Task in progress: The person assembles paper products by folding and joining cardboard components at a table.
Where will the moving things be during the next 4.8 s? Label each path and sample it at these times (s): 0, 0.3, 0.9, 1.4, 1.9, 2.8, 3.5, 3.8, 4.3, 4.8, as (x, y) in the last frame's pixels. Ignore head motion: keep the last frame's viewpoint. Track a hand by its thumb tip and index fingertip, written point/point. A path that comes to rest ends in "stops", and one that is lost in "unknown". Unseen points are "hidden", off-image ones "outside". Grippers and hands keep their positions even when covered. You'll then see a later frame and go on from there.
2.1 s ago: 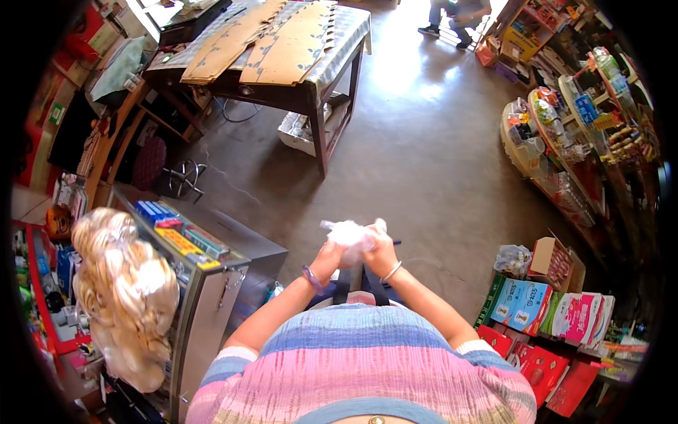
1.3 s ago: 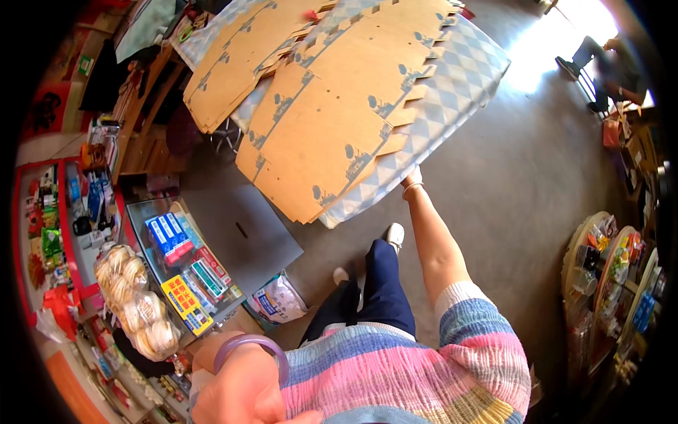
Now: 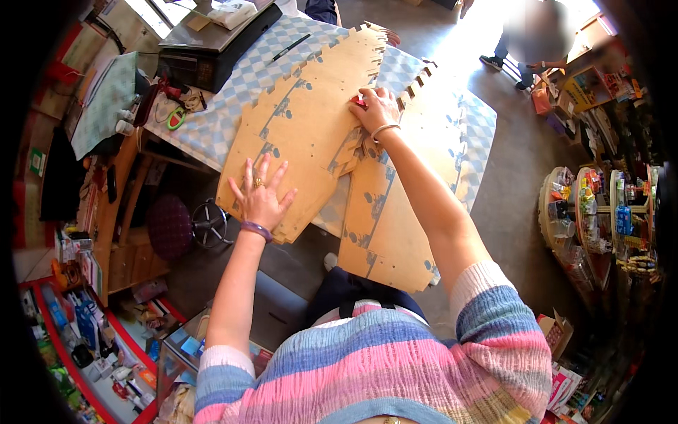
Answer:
notched cardboard sheets with blue printed face: (307, 122) (307, 122) (307, 122) (307, 122) (307, 122) (309, 129) (313, 132) (309, 132) (306, 128) (294, 129)
left hand: (293, 192)/(284, 165) (294, 195)/(285, 167) (294, 194)/(285, 166) (249, 177)/(241, 156) (244, 179)/(242, 157) (238, 178)/(241, 163) (237, 175)/(246, 162) (239, 177)/(248, 164) (237, 152)/(248, 147) (238, 101)/(258, 94)
right hand: (353, 107)/(362, 96) (365, 96)/(363, 90) (364, 105)/(366, 92) (336, 197)/(349, 188) (357, 174)/(369, 165) (363, 169)/(374, 160) (349, 199)/(359, 193) (345, 196)/(358, 189) (345, 183)/(344, 179) (331, 195)/(327, 188)

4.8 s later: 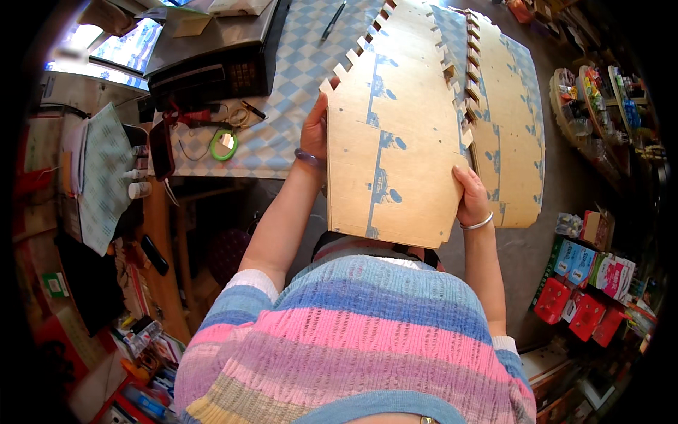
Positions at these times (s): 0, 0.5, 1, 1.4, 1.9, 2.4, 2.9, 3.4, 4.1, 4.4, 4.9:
notched cardboard sheets with blue printed face: (403, 111) (409, 104) (413, 101) (407, 101) (406, 105) (405, 108) (401, 114) (403, 111) (400, 90) (402, 90) (403, 79)
left hand: (322, 95)/(343, 81) (315, 98)/(332, 85) (318, 104)/(333, 83) (318, 100)/(333, 77) (339, 110)/(337, 88) (340, 121)/(334, 98) (325, 127)/(328, 100) (343, 144)/(354, 132) (356, 120)/(337, 87) (370, 118)/(376, 80) (391, 118)/(397, 89)
right hand: (455, 167)/(443, 160) (485, 136)/(469, 120) (485, 126)/(477, 105) (485, 126)/(476, 111) (471, 134)/(467, 114) (458, 155)/(459, 136) (446, 158)/(441, 147) (445, 155)/(441, 146) (433, 134)/(456, 122) (434, 134)/(462, 100) (397, 110)/(399, 83)

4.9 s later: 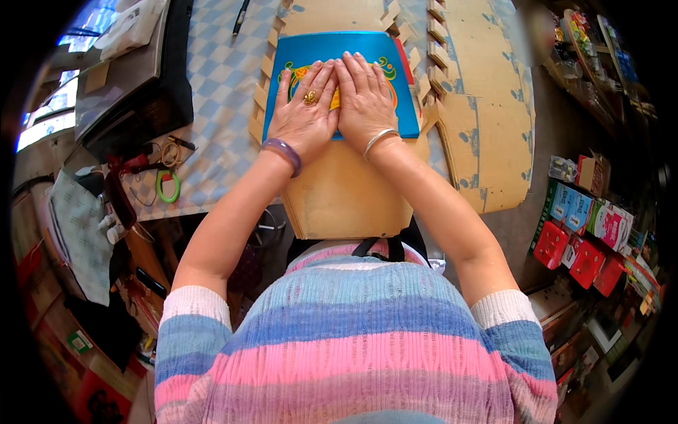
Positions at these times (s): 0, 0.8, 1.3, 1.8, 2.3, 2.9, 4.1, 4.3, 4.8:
notched cardboard sheets with blue printed face: (339, 61) (335, 59) (334, 61) (334, 57) (336, 61) (338, 63) (219, 53) (308, 69) (418, 109)
right hand: (344, 93)/(340, 60) (376, 97)/(378, 65) (354, 72)/(386, 35) unknown

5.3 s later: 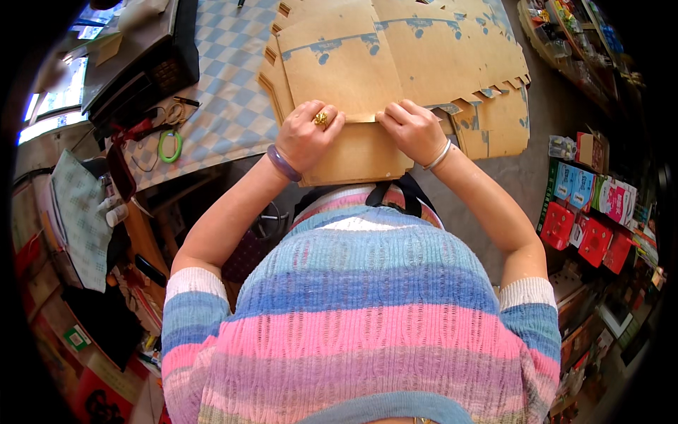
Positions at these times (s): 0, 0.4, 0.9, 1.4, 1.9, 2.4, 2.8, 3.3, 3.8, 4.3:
left hand: (333, 128)/(339, 116) (332, 120)/(337, 113) (334, 111)/(317, 101) (364, 92)/(369, 62) (358, 79)/(363, 54) (358, 84)/(365, 53) (356, 74)/(355, 59) (350, 80)/(351, 55) (342, 70)/(347, 46) (339, 135)/(352, 115)
right hand: (391, 124)/(385, 118) (386, 115)/(384, 113) (382, 109)/(388, 104) (384, 111)/(398, 101) (361, 74)/(358, 62) (363, 76)/(359, 62) (360, 69)/(358, 59) (360, 69)/(358, 54) (370, 105)/(369, 98) (372, 103)/(374, 102)

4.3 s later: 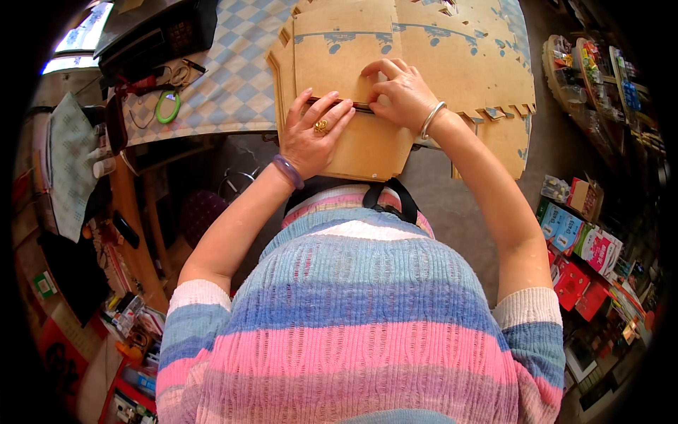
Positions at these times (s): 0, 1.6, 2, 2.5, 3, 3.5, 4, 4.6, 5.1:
left hand: (336, 127)/(352, 110) (357, 70)/(357, 40) (350, 70)/(354, 43) (349, 79)/(350, 52) (344, 77)/(351, 54) (350, 76)/(353, 52) (356, 76)/(353, 49) (349, 73)/(353, 44) (347, 74)/(354, 44)
right hand: (376, 103)/(377, 102) (370, 80)/(372, 75) (357, 82)/(359, 50) (357, 77)/(359, 48) (363, 78)/(360, 49) (365, 78)/(360, 50) (365, 73)/(362, 48) (376, 79)/(374, 50) (377, 78)/(374, 50)

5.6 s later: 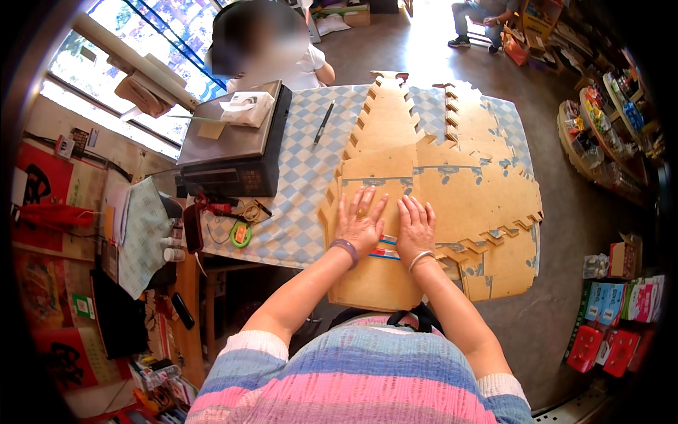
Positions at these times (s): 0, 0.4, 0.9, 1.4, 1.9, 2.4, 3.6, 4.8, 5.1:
notched cardboard sheets with blue printed face: (434, 196) (436, 195) (433, 196) (434, 195) (433, 195) (435, 198) (433, 201) (443, 234) (443, 231)
right hand: (403, 224)/(401, 201) (389, 227)/(392, 204) (396, 227)/(394, 202) (401, 224)/(401, 202) (399, 225)/(399, 202) (402, 228)/(400, 204) (408, 220)/(404, 201) (448, 260)/(438, 254) (505, 239)/(498, 237)

